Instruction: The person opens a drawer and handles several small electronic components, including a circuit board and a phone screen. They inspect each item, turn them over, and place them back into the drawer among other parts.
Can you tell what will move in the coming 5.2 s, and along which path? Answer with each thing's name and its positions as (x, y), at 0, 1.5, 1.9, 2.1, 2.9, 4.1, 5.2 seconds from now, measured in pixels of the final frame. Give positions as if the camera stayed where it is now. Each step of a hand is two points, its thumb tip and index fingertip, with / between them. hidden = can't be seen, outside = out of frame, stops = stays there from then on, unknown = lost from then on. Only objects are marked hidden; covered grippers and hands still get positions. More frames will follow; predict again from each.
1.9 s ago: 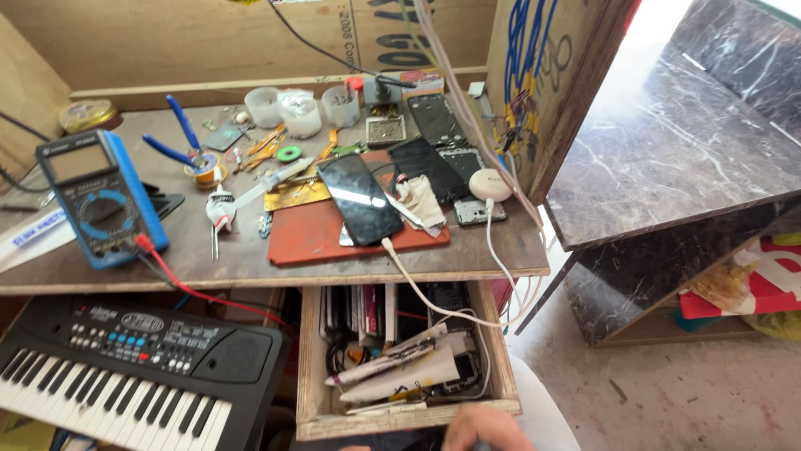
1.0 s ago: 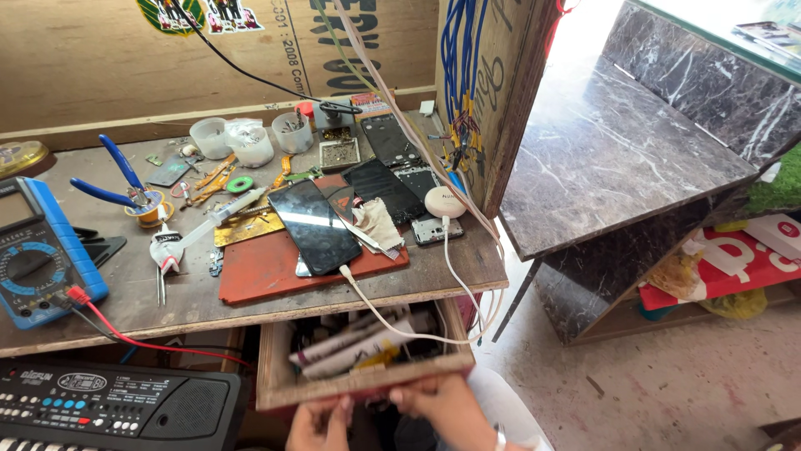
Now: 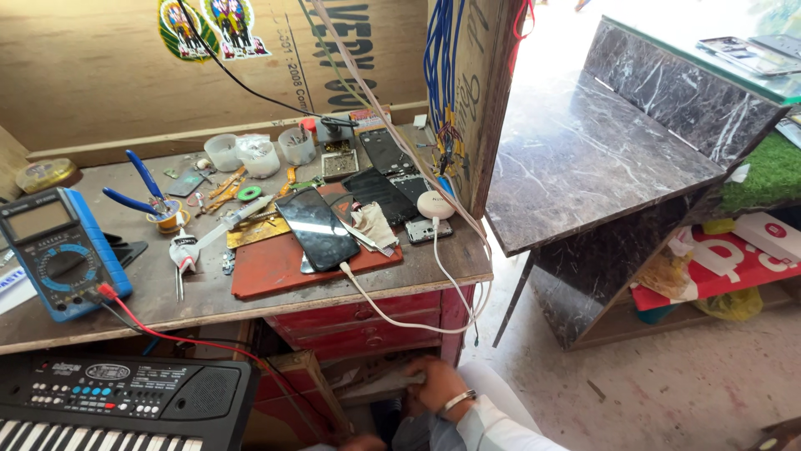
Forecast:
left hand: (398, 396)/(386, 378) outside outside outside outside outside unknown
right hand: (397, 361)/(389, 353) (307, 427)/(301, 425) outside outside outside outside unknown

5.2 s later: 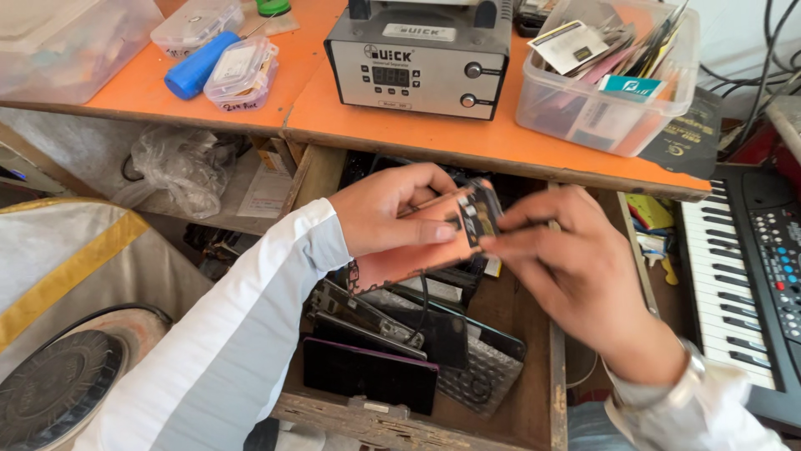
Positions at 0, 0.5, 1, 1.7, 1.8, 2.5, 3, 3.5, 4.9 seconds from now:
copper-backed phone screen: (423, 244) (425, 240) (460, 175) (422, 190) (423, 189) (425, 191) (418, 193) (433, 184) (432, 224)
left hand: (443, 221)/(454, 203) (440, 208)/(448, 195) (420, 179)/(423, 105) (417, 143)/(404, 107) (418, 144)/(406, 108) (418, 147)/(407, 106) (421, 154)/(414, 103) (440, 202)/(444, 147) (423, 176)/(450, 183)
right hand: (497, 260)/(498, 248) (499, 213)/(494, 174) (530, 185)/(540, 159) (464, 246)/(474, 246) (465, 248)/(476, 247) (463, 250)/(479, 250) (467, 244)/(479, 245) (476, 229)/(488, 238) (517, 173)/(498, 153)

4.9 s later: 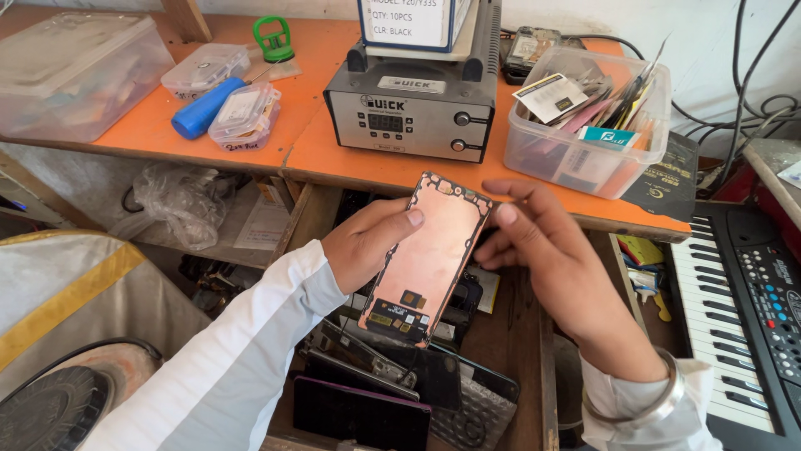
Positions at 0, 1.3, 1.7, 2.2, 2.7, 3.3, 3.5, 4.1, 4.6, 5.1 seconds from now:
copper-backed phone screen: (425, 261) (423, 302) (421, 299) (451, 270) (449, 271) (451, 273) (454, 275) (455, 276) (456, 277) (420, 217)
left hand: (416, 215)/(443, 220) (442, 230)/(431, 258) (432, 220)/(438, 249) (415, 214)/(442, 212) (417, 205)/(414, 214) (418, 208)/(415, 213) (415, 198)/(413, 219) (417, 202)/(412, 220) (422, 196)/(411, 221) (370, 150)/(373, 178)
right hand: (506, 213)/(488, 193) (481, 227)/(463, 265) (494, 227)/(472, 219) (474, 225)/(459, 246) (471, 227)/(457, 246) (470, 227)/(462, 251) (470, 227)/(464, 251) (471, 228)/(467, 252) (471, 229)/(465, 253) (463, 244)/(447, 253)

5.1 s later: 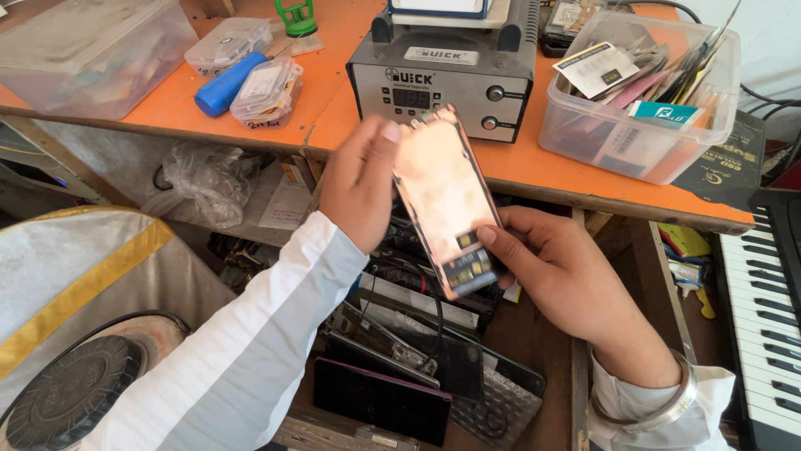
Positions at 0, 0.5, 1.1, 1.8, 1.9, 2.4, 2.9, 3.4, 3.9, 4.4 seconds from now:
copper-backed phone screen: (446, 200) (436, 183) (433, 184) (437, 189) (436, 193) (402, 166) (396, 164) (400, 163) (404, 161) (419, 164)
left hand: (394, 128)/(397, 158) (368, 111)/(372, 147) (369, 110)/(371, 148) (455, 202)/(474, 152) (461, 207)/(486, 158) (423, 179)/(450, 145) (423, 151)/(444, 156) (451, 168)/(444, 174) (458, 168)/(447, 182) (476, 191)/(454, 166)
right hand: (491, 229)/(472, 238) (520, 211)/(492, 255) (511, 222)/(489, 260) (519, 207)/(493, 235) (521, 204)/(497, 228) (486, 254)/(485, 243) (465, 251)/(459, 244) (456, 255)/(457, 254) (455, 259)/(456, 255) (469, 266)/(477, 256)

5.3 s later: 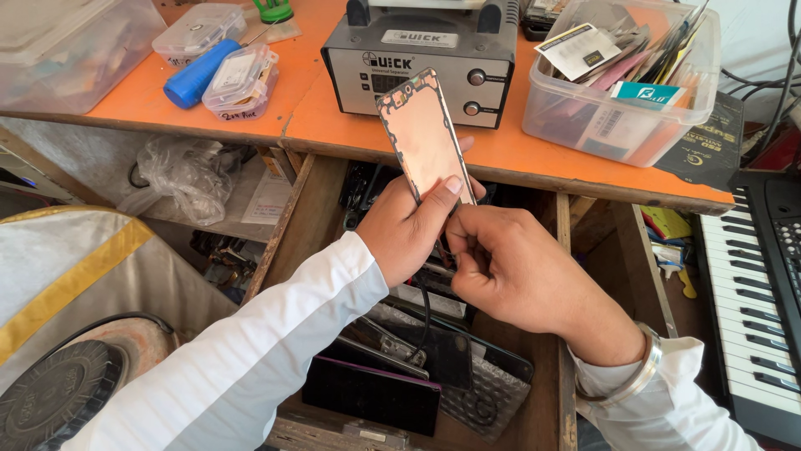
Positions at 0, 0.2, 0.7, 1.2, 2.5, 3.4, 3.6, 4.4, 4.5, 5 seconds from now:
copper-backed phone screen: (427, 150) (417, 145) (399, 137) (392, 135) (422, 153) (413, 145) (414, 143) (409, 134) (405, 132) (413, 144)
left hand: (454, 176)/(471, 142) (440, 170)/(459, 135) (419, 142)/(449, 113) (411, 132)/(447, 105) (444, 157)/(459, 141) (361, 119)/(467, 112) (351, 118)/(469, 110) (346, 112)/(457, 101) (342, 111)/(455, 100) (412, 136)/(460, 110)
right hand: (468, 267)/(465, 253) (467, 267)/(471, 256) (491, 299)/(487, 294) (455, 319)/(451, 316) (452, 271)/(459, 259) (481, 308)/(484, 308) (466, 314)/(449, 309) (457, 284)/(474, 277) (467, 259)/(484, 258) (475, 210)/(471, 228)

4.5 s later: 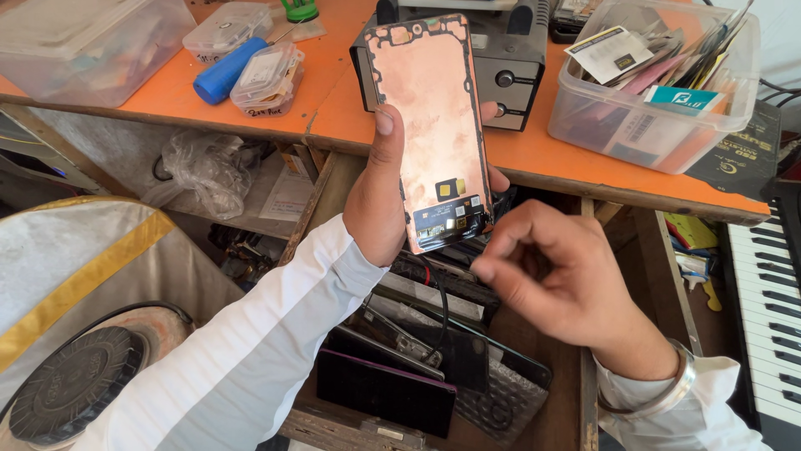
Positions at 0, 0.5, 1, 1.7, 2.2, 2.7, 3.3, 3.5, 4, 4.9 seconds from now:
copper-backed phone screen: (431, 132) (438, 144) (445, 151) (469, 171) (473, 170) (467, 178) (481, 239) (485, 240) (482, 246) (478, 247)
left hand: (372, 109)/(481, 101) (439, 136)/(486, 111) (443, 141)/(479, 137) (470, 173)/(491, 184) (471, 172)/(490, 175) (437, 152)/(472, 144) (465, 209)/(502, 210) (467, 203)/(491, 204) (443, 166)/(482, 182) (456, 165)/(444, 194)
right hand: (487, 261)/(505, 261) (497, 213)/(491, 230) (499, 210)/(490, 238) (493, 210)/(483, 240) (515, 197)/(501, 244) (513, 201)/(496, 243) (545, 181)/(508, 227) (545, 184)/(505, 217) (535, 185)/(502, 230) (530, 187)/(504, 236)

